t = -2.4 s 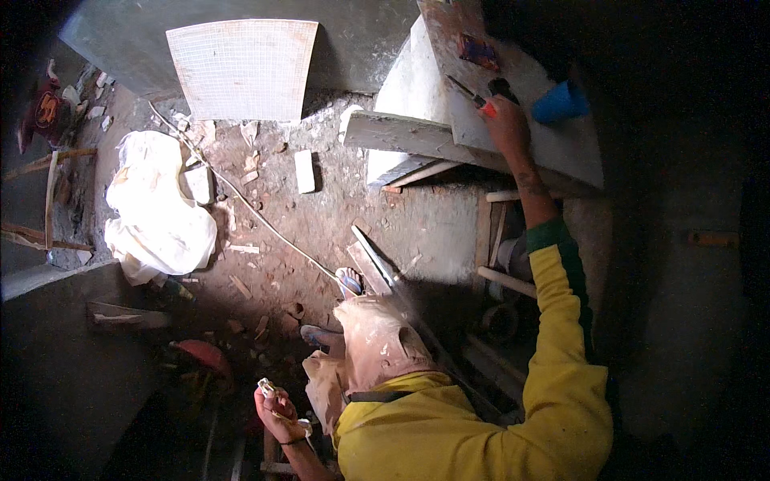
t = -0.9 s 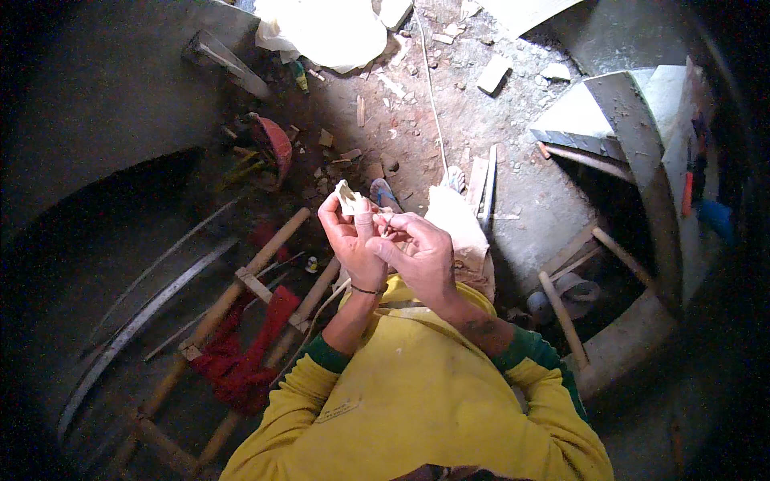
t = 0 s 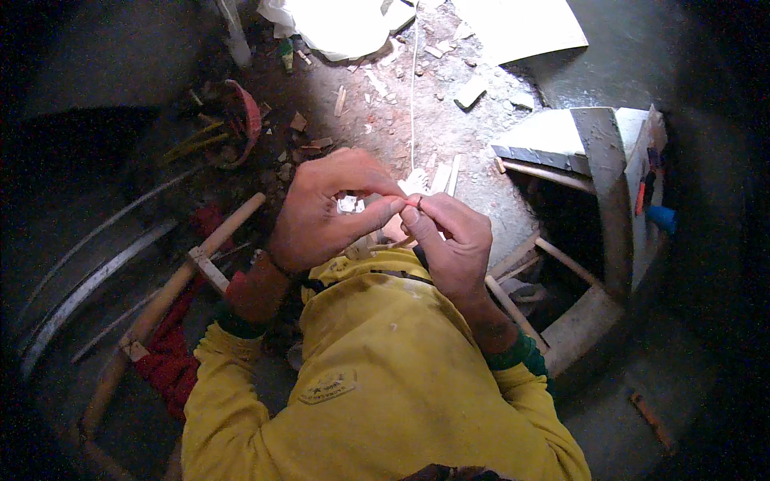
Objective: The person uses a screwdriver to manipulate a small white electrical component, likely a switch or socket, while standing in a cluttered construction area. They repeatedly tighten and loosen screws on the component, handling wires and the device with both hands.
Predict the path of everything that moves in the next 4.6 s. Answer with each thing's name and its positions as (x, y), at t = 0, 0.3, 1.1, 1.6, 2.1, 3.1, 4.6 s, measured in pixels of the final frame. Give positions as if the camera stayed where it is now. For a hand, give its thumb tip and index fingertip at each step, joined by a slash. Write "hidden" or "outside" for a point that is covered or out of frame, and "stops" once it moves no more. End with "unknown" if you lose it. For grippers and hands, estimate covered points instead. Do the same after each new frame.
white electrical plug: (349, 204) (353, 201) (363, 194) (365, 187) (361, 176) (359, 166) hidden
white electrical cable: (403, 238) (395, 267) (382, 246) (377, 233) (368, 226) (361, 212) (371, 230)
left hand: (391, 208)/(398, 196) (369, 227)/(376, 212) (371, 219)/(372, 173) (363, 211)/(356, 170) (351, 195)/(359, 159) (344, 180)/(360, 154) (338, 188)/(345, 175)
right hand: (409, 211)/(408, 201) (401, 220)/(403, 209) (401, 214)/(415, 208) (397, 200)/(406, 194) (387, 190)/(395, 184) (374, 186)/(378, 180) (381, 199)/(387, 192)

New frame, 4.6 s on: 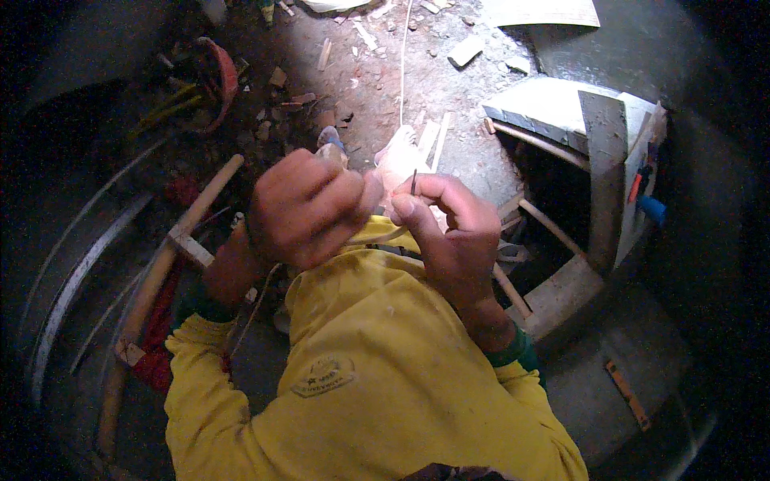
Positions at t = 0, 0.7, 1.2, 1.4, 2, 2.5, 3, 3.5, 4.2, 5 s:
white electrical plug: hidden hidden (343, 200) (316, 200) (350, 227) (347, 226) (329, 206) hidden hidden (365, 181)
white electrical cable: (391, 236) (394, 228) (392, 221) (388, 226) (394, 201) (389, 208) (383, 219) (393, 213) (391, 215) (391, 235)
left hand: (351, 187)/(362, 174) (352, 167)/(353, 155) (382, 187)/(387, 180) (345, 170)/(346, 162) (361, 179)/(394, 178) (368, 184)/(387, 182) (363, 182)/(369, 175) (352, 205)/(376, 185) (373, 198)/(388, 177) (362, 180)/(368, 147)
right hand: (403, 202)/(407, 192) (412, 195)/(414, 187) (407, 190)/(412, 183) (406, 190)/(407, 187) (405, 184)/(397, 178) (398, 186)/(393, 182) (395, 183)/(391, 181) (396, 187)/(390, 188) (402, 181)/(397, 186) (415, 197)/(415, 191)

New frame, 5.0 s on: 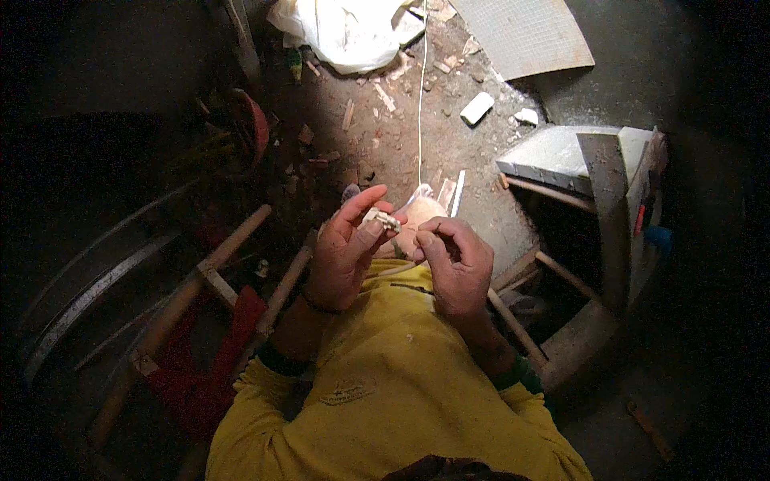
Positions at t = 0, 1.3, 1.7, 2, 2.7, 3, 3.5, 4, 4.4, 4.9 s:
white electrical cable: (403, 267) (404, 261) (396, 257) (393, 253) (402, 248) (407, 244) (407, 250) stops
left hand: (379, 218)/(384, 193) (383, 241)/(375, 211) (383, 237)/(375, 207) (381, 234)/(373, 204) (385, 230)/(381, 206) (372, 218)/(385, 215) (372, 220)/(379, 216) (373, 222)/(377, 216) (373, 224)/(375, 214) (375, 229)/(375, 216)
right hand: (424, 234)/(423, 229) (419, 240)/(421, 236) (413, 235)/(415, 231) (407, 231)/(413, 227) (411, 231)/(418, 227) (410, 242)/(416, 238) (410, 249)/(413, 247) (402, 250)/(408, 248) (402, 247)/(407, 248) (401, 246)/(399, 243)

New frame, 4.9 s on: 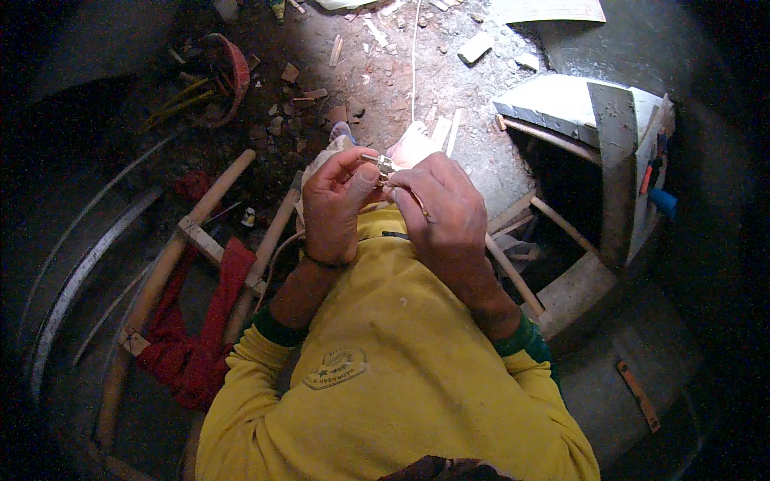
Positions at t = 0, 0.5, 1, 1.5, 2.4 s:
white electrical plug: (385, 168) (387, 171) (393, 181) (402, 189) (393, 164)
white electrical cable: (415, 197) (402, 192) (400, 199) (393, 219) (389, 215)
left hand: (374, 167)/(372, 152) (367, 166)/(378, 158) (377, 179)/(373, 156) (397, 220)/(389, 176) (393, 186)/(383, 151)
right hand: (405, 187)/(404, 183) (394, 193)/(400, 184) (398, 204)/(406, 197) (402, 207)/(412, 202) (644, 170)/(645, 169)

